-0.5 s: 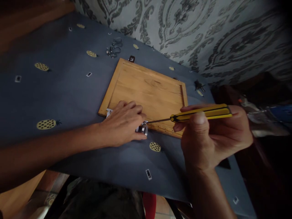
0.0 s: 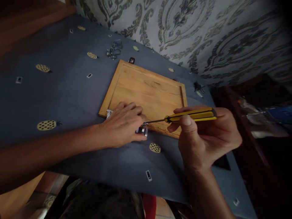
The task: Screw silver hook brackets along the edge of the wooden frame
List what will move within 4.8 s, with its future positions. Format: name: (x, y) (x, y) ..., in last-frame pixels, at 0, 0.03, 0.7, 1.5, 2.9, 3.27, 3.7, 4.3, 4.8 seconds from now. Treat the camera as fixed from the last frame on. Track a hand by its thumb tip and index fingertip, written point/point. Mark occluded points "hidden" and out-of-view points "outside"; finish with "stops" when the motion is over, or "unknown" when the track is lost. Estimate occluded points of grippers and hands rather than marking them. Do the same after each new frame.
yellow and black screwdriver: (182, 117) (182, 117) (178, 116) (185, 120) (184, 121) (181, 121) (180, 119) (180, 120) (189, 121)
right hand: (178, 115)/(191, 118) (177, 116)/(190, 118) (165, 117)/(180, 117) (182, 116)/(192, 121) (183, 119)/(190, 119) (177, 118)/(183, 118) (172, 122)/(182, 114) (167, 119)/(169, 116) (188, 117)/(185, 115)

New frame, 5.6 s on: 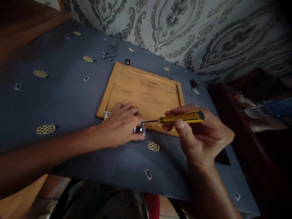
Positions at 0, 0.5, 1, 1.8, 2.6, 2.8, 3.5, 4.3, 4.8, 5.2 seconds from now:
yellow and black screwdriver: (175, 119) (194, 119) (180, 119) (177, 122) (176, 122) (194, 122) (176, 118) (174, 119) (179, 119) (174, 119)
right hand: (170, 120)/(170, 116) (199, 117)/(192, 113) (181, 117)/(179, 115) (166, 122)/(173, 118) (167, 122)/(176, 122) (179, 120)/(193, 118) (165, 119)/(177, 117) (164, 118)/(173, 118) (172, 117)/(176, 119) (166, 117)/(171, 117)

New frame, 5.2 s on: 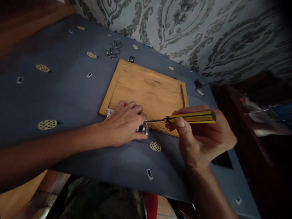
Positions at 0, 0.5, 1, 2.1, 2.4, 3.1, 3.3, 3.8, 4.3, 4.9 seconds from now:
yellow and black screwdriver: (182, 119) (182, 119) (189, 119) (181, 120) (180, 120) (180, 119) (180, 119) (201, 120) (184, 120) (181, 121)
right hand: (172, 117)/(178, 117) (174, 117)/(180, 116) (182, 117)/(189, 116) (168, 119)/(174, 116) (165, 118)/(174, 115) (165, 116)/(174, 115) (166, 117)/(174, 114) (200, 114)/(198, 113) (175, 116)/(179, 115) (168, 120)/(172, 118)

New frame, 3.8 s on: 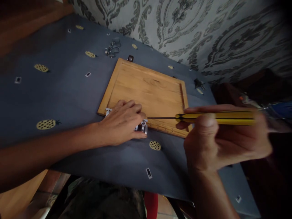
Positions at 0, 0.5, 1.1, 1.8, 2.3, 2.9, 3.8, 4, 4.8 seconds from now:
yellow and black screwdriver: (202, 118) (184, 118) (181, 119) (192, 121) (184, 120) (185, 120) (182, 118) (182, 118) (197, 121)
right hand: (200, 112)/(198, 111) (175, 115)/(179, 114) (168, 119)/(172, 117) (192, 115)/(189, 117) (179, 116)/(180, 116) (179, 115)/(181, 116) (180, 116)/(187, 113) (181, 117)/(187, 111) (204, 116)/(203, 113)

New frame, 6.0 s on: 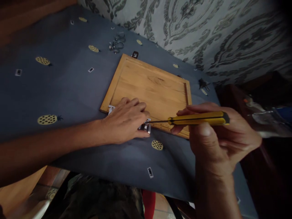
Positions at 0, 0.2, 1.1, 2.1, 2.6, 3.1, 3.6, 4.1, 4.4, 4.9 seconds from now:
yellow and black screwdriver: (189, 120) (188, 122) (196, 120) (188, 122) (187, 122) (209, 121) (192, 119) (189, 119) (187, 121) (188, 122)
right hand: (188, 122)/(191, 110) (182, 122)/(190, 116) (201, 120)/(203, 118) (176, 122)/(190, 118) (185, 122)/(185, 113) (198, 123)/(212, 117) (196, 117)/(196, 116) (186, 117)/(189, 116) (188, 122)/(193, 110) (177, 121)/(191, 122)

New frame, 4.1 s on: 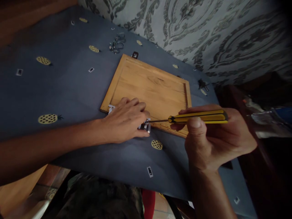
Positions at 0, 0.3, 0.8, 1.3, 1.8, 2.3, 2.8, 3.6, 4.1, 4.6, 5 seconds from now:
yellow and black screwdriver: (188, 119) (186, 120) (187, 121) (204, 121) (188, 120) (187, 123) (186, 120) (193, 119) (189, 120) (188, 122) (188, 123)
right hand: (185, 117)/(188, 116) (187, 122)/(192, 110) (177, 120)/(190, 121) (205, 118)/(210, 118) (183, 117)/(191, 121) (182, 125)/(183, 115) (172, 116)/(184, 119) (189, 114)/(191, 117) (184, 117)/(187, 119) unknown

